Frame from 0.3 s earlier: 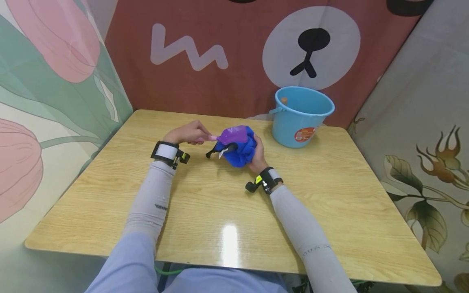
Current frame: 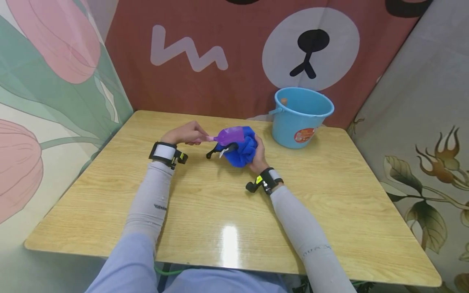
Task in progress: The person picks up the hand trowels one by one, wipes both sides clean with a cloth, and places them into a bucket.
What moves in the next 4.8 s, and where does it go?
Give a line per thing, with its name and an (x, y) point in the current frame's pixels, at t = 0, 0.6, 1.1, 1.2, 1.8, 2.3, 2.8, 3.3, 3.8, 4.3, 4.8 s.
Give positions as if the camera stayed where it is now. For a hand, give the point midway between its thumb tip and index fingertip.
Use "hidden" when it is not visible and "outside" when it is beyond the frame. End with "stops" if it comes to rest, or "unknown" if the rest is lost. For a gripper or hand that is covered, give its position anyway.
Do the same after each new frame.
purple hand trowel with pink handle: (226, 137) (219, 133) (235, 127) (236, 129) (236, 135) (232, 136) (224, 137) (218, 139) (231, 136) stops
left hand: (212, 141) (203, 139) (218, 135) (220, 136) (223, 140) (218, 142) (209, 142) (200, 143) (216, 141) (220, 143) (216, 143)

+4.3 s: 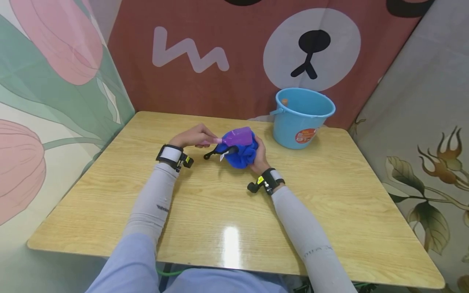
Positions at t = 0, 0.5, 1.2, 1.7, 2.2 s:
purple hand trowel with pink handle: (234, 138) (232, 140) (216, 128) (241, 111) hidden
blue cloth with black loop: (240, 153) (244, 152) (256, 140) (275, 152) hidden
left hand: (221, 143) (217, 144) (204, 135) (228, 119) unknown
right hand: (251, 135) (255, 136) (271, 128) (286, 139) unknown

